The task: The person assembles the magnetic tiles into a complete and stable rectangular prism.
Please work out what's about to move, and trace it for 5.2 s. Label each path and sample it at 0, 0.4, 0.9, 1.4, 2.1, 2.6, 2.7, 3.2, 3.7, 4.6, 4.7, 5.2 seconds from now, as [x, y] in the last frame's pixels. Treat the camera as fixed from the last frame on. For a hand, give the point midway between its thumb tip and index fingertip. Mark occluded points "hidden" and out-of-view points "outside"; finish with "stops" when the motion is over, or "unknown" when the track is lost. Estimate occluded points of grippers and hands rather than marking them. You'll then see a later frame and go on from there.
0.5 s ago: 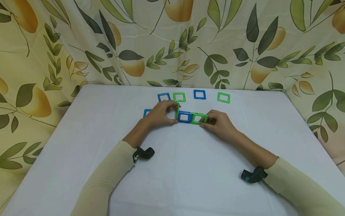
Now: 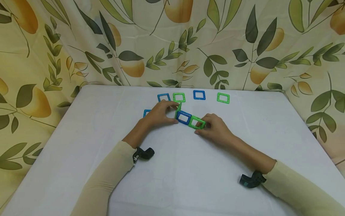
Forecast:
magnetic tile assembly: [189, 118] [185, 121] [181, 123] [180, 123] [180, 123] [180, 123] [180, 123] [180, 123] [179, 122] stops
green square magnetic tile: [223, 98] [223, 98] [223, 98] [223, 98] [223, 97] [223, 98] [223, 97] [224, 97] [226, 98] [222, 101] [221, 101] [214, 106]
right hand: [202, 129] [193, 140] [184, 144] [204, 114] [231, 95] [232, 97] [232, 97] [232, 97] [235, 97] [233, 103] [232, 104] [222, 109]

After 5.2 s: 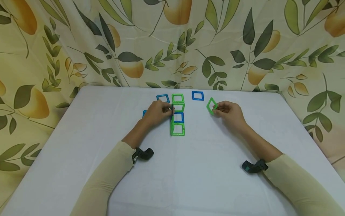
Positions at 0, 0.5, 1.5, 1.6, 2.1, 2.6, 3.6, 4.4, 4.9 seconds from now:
green square magnetic tile: [212, 106] [204, 111] [193, 114] [192, 114] [188, 114] [186, 114] stops
right hand: [221, 110] [212, 116] [200, 120] [198, 120] [194, 120] [192, 120] [190, 119] [194, 117] [201, 108]

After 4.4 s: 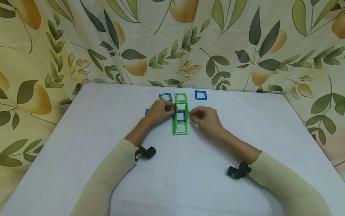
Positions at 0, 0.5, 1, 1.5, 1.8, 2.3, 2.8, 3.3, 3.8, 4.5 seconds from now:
right hand: [197, 117] [204, 108] [209, 101] [211, 94] [210, 94] [210, 94] [211, 95] [212, 95] [212, 95] [214, 97]

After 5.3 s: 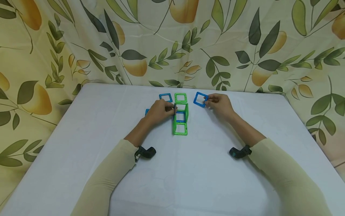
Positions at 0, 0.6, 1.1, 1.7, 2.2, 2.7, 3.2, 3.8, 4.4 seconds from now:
blue square magnetic tile: [201, 100] [200, 102] [199, 106] [198, 112] [196, 116] [195, 120] [192, 125] [189, 126] [188, 126]
right hand: [212, 101] [209, 106] [206, 110] [204, 117] [203, 122] [202, 127] [199, 132] [196, 133] [194, 134]

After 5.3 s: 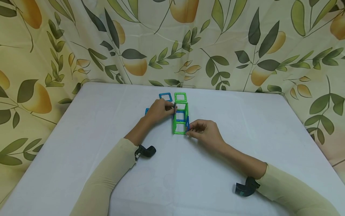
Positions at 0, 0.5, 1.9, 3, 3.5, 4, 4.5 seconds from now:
magnetic tile assembly: [181, 119] [181, 119] [185, 118] stops
green square magnetic tile: [187, 112] [187, 112] [193, 115] [197, 121] [194, 123] stops
blue square magnetic tile: [188, 125] [188, 125] [187, 127] [184, 128] [179, 124] stops
left hand: [182, 108] [183, 108] [185, 109] [179, 121] [178, 117] stops
right hand: [193, 132] [194, 131] [203, 113] [210, 120] [209, 125] [206, 120] [205, 120]

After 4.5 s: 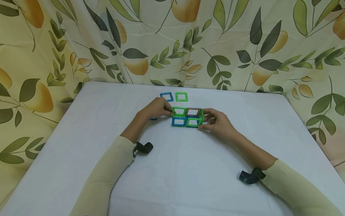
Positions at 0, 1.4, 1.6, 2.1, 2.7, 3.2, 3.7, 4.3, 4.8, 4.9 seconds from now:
blue square magnetic tile: [153, 118] [153, 118] [153, 118] [151, 113] [151, 114] [153, 110] [154, 110] [157, 108] [159, 110] [160, 109]
left hand: [180, 114] [170, 108] [167, 110] [161, 116] [160, 115] [162, 112] [163, 112] [164, 109] stops

